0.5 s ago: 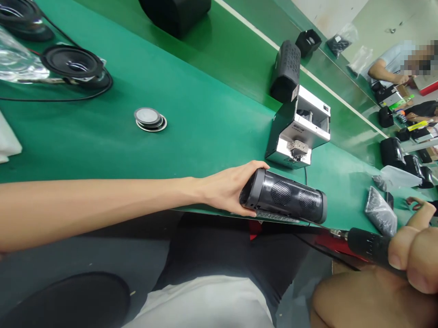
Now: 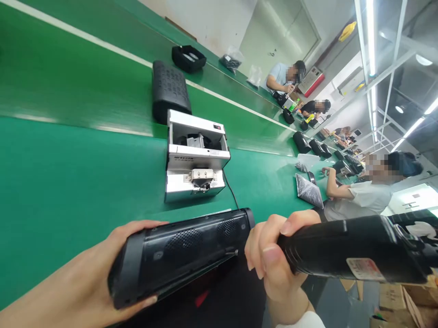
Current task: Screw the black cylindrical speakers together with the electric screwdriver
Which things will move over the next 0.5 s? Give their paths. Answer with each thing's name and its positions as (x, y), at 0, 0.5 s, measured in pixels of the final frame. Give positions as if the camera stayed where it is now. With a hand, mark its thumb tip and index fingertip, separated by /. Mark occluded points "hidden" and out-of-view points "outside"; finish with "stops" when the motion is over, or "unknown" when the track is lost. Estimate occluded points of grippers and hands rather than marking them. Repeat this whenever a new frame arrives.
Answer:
black electric screwdriver: (342, 248) (412, 263)
right hand: (267, 243)/(288, 238) (336, 261)/(362, 219)

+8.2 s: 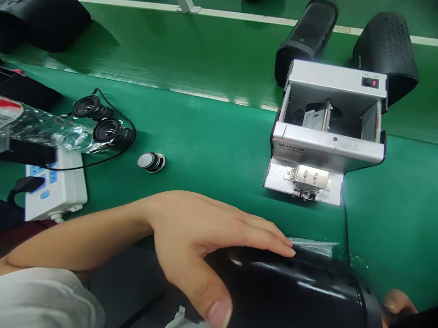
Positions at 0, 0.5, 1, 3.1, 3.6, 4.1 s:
black cylindrical speaker: (291, 292) (285, 307) (289, 296) hidden hidden (270, 262)
left hand: outside/(323, 272) (219, 318)/(233, 250) (244, 290)/(257, 247) unknown

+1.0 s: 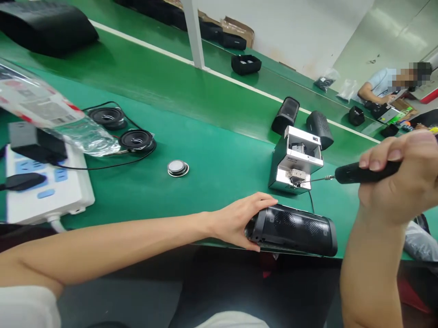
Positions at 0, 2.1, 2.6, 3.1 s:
black electric screwdriver: (380, 169) (316, 128) (299, 133) (286, 137)
black cylindrical speaker: (292, 231) hidden hidden (273, 234)
right hand: (405, 135)/(433, 128) (256, 133)/(281, 133) unknown

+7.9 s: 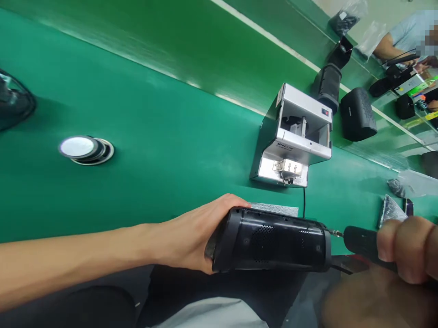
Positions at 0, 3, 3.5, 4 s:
black cylindrical speaker: (269, 241) (270, 239) (264, 234) (259, 230)

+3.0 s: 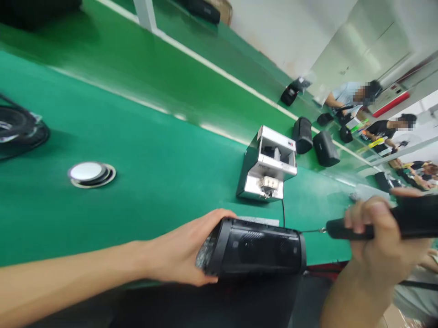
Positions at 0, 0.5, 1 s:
black electric screwdriver: (387, 221) (401, 238) (393, 233)
black cylindrical speaker: (255, 249) (249, 246) (244, 244)
right hand: (367, 207)/(398, 195) (364, 215)/(373, 218) (376, 221)/(377, 216)

